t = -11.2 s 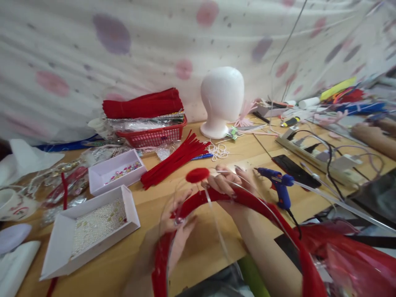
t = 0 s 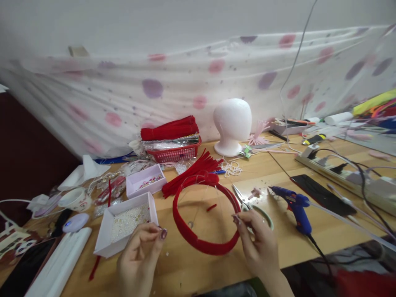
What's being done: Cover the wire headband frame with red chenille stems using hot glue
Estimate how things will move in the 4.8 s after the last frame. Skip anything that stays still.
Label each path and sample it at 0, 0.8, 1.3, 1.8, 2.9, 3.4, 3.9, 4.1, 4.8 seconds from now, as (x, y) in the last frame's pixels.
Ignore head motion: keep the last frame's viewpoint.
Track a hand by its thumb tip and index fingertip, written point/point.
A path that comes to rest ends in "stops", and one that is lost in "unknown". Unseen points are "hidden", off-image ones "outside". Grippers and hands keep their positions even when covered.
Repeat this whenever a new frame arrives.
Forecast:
red wire crown frame: (206, 214) (256, 195) (254, 192) (240, 196) (248, 192) (245, 190) stops
short red chenille offcut: (212, 207) (181, 208) (159, 213) stops
left hand: (161, 233)/(156, 244) (190, 226)/(186, 214) (213, 222)/(204, 203) (203, 210)/(202, 203) (206, 200)/(204, 203) (205, 200)/(204, 200) (205, 197)/(204, 200) (202, 192)/(202, 196) (206, 199)/(203, 201)
right hand: (237, 220)/(233, 226) (281, 213)/(281, 216) (277, 207)/(280, 209) (262, 206)/(264, 207) (267, 203)/(272, 204) (263, 198)/(266, 199) stops

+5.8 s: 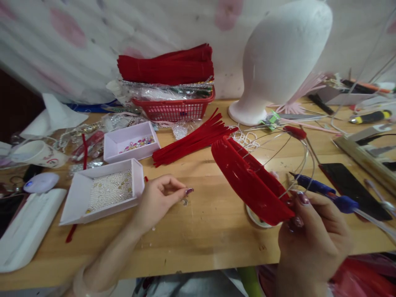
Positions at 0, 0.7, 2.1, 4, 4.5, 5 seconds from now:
red wire crown frame: (259, 176) (202, 184) stops
left hand: (188, 187)/(184, 191) (147, 231)/(149, 214) (159, 269)/(151, 242) outside/(171, 267) (182, 261)/(173, 247) (167, 216)/(169, 217)
right hand: (294, 193)/(291, 194) (207, 221)/(203, 215) (170, 225)/(169, 240) unknown

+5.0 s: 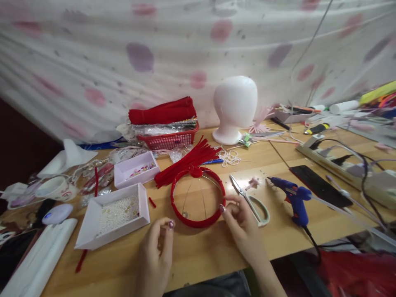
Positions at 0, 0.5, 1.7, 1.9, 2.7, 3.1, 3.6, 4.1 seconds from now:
red wire crown frame: (198, 196) (199, 199) (201, 199) (202, 200) (199, 203) (200, 204) (200, 203) (205, 205)
left hand: (171, 224)/(173, 228) (176, 221)/(171, 204) (176, 222)/(172, 203) (176, 223)/(173, 203) (170, 199)/(169, 207) (169, 201)/(170, 206) (171, 204)/(173, 203) (174, 206)/(175, 208)
right hand: (223, 205)/(223, 198) (224, 200)/(219, 196) (226, 203)/(220, 200) (226, 203)/(220, 200) (224, 210)/(216, 206) (225, 211)/(217, 206) (225, 212)/(216, 207) (251, 208)/(254, 207)

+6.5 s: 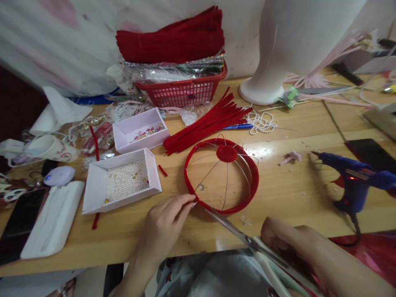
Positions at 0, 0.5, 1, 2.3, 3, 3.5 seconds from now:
pale-handled scissors: hidden hidden (240, 237) (234, 233) (265, 198) (284, 177)
left hand: (190, 203)/(194, 201) (195, 193)/(193, 202) (202, 200)/(199, 211) (202, 195)/(199, 208) (199, 199)/(199, 210) (195, 198)/(199, 202)

